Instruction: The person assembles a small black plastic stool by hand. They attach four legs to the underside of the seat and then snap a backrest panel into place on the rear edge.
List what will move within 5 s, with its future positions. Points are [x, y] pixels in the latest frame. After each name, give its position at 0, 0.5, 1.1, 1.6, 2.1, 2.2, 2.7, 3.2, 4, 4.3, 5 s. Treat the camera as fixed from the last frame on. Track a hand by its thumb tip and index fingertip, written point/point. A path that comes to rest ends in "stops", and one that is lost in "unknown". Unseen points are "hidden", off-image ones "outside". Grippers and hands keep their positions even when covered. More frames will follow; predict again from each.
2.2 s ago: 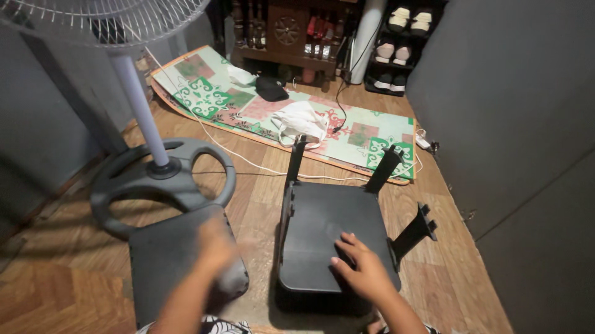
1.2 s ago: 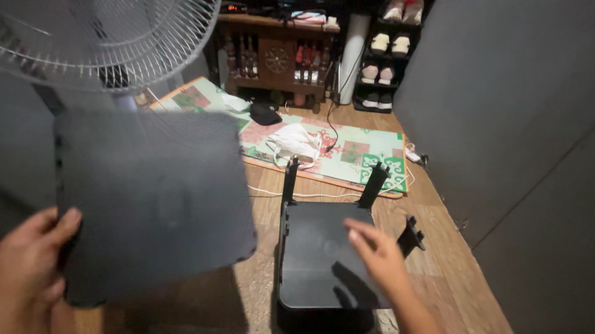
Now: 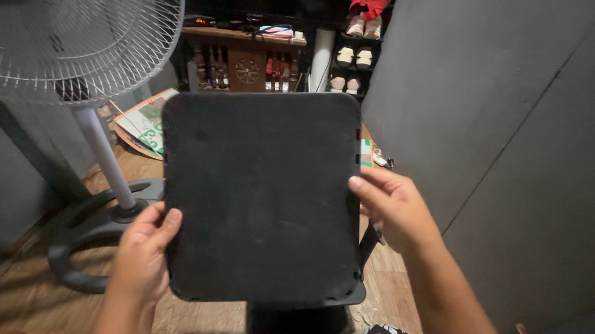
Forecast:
black plastic square panel: [263, 197] [265, 202] [382, 215] [345, 239] [334, 243] [333, 246] [332, 245] [332, 244] [244, 194] [347, 135] [338, 193]
left hand: [177, 210]/[187, 203] [182, 229]/[188, 221] [256, 225]/[253, 204] [353, 211]/[352, 211] [340, 218]/[338, 221] [338, 219]/[338, 225] [332, 228]/[334, 233] [347, 228]/[332, 220] [147, 193]/[148, 175] [242, 179]/[236, 141] [243, 215]/[248, 204]
right hand: [358, 182]/[343, 172] [360, 193]/[349, 181] [494, 183]/[459, 179] [371, 204]/[360, 198] [359, 213]/[348, 206] [358, 215]/[346, 207] [363, 219]/[351, 210] [350, 235]/[342, 225] [419, 198]/[410, 184] [462, 138]/[400, 152] [390, 177]/[383, 180]

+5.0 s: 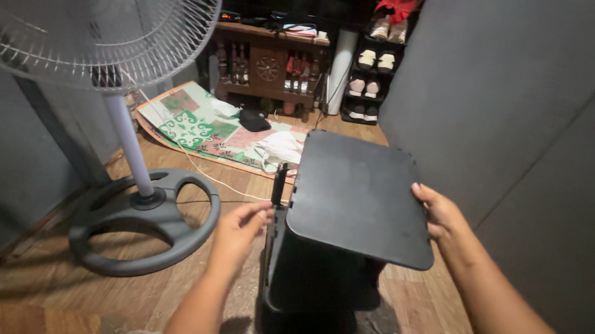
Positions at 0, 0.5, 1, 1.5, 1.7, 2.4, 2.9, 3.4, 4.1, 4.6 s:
black plastic square panel: [359, 198] [352, 199] [347, 203] [346, 201] [347, 203] [336, 200] stops
black plastic stool frame with legs: [321, 274] [309, 267] [305, 266] [304, 266] [304, 267] [310, 268] [308, 275] [302, 275] stops
left hand: [264, 214]/[269, 204] [268, 223]/[271, 212] [276, 230]/[278, 214] [278, 230]/[279, 214] [277, 234]/[278, 213] [289, 242]/[283, 215] [286, 241]/[280, 220] [286, 239]/[284, 229] [294, 239]/[292, 228] [300, 243]/[297, 231]
right hand: [413, 184]/[405, 187] [396, 185]/[389, 185] [390, 186]/[383, 186] [389, 186]/[382, 186] [388, 186]/[380, 185] [343, 213]/[355, 175] [313, 238]/[291, 212] [314, 236]/[293, 215] [323, 239]/[296, 217] [331, 243]/[304, 222]

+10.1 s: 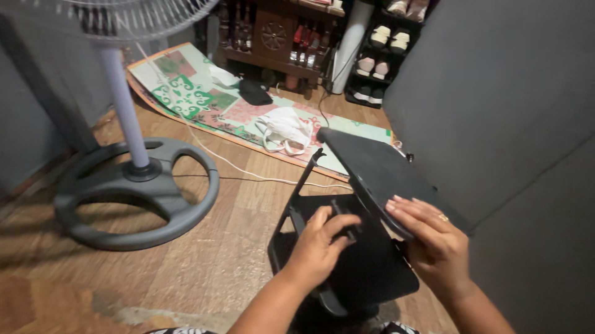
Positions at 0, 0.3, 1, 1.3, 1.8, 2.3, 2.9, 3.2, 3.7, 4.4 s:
black plastic square panel: [390, 182] [406, 182] [378, 191] stops
black plastic stool frame with legs: [349, 250] [358, 245] [336, 260] stops
left hand: [346, 242]/[355, 221] [375, 231]/[378, 215] [335, 246]/[342, 233] [340, 247]/[343, 236] [343, 243]/[342, 235] stops
right hand: [409, 224]/[390, 206] [434, 235]/[412, 210] [377, 248]/[357, 224] [376, 250]/[356, 228] [373, 250]/[358, 230] stops

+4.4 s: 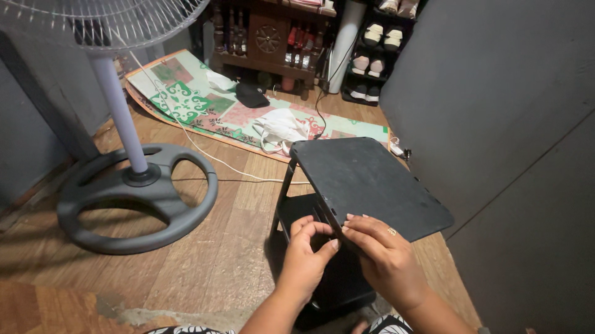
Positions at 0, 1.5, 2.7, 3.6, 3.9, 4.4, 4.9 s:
left hand: [338, 244]/[333, 234] [336, 240]/[332, 234] [336, 236]/[338, 236] [326, 237]/[329, 235] [330, 242]/[328, 237] [333, 244]/[328, 234] [328, 235]/[330, 233]
right hand: [362, 246]/[348, 230] [365, 259]/[352, 226] [374, 245]/[360, 231] [363, 244]/[356, 242] [364, 245]/[356, 242] [371, 244]/[358, 237] [355, 243]/[343, 227]

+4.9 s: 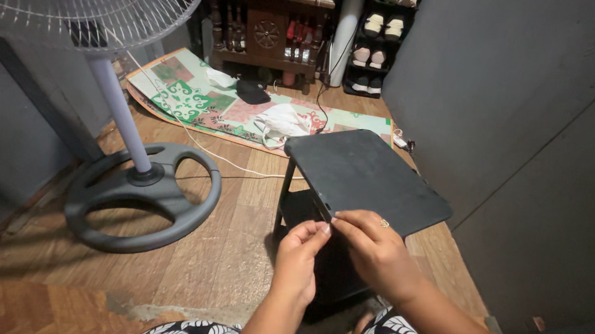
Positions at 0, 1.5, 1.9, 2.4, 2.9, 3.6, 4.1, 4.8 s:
left hand: [326, 228]/[327, 226] [337, 241]/[330, 230] [338, 239]/[330, 228] [337, 237]/[330, 227] [339, 239]/[330, 229] [330, 233]/[328, 227] [333, 234]/[328, 227] [337, 237]/[336, 232]
right hand: [351, 236]/[338, 221] [356, 240]/[343, 223] [355, 243]/[343, 226] [355, 243]/[344, 227] [363, 243]/[347, 224] [356, 243]/[342, 228] [353, 244]/[343, 230] [359, 243]/[344, 214]

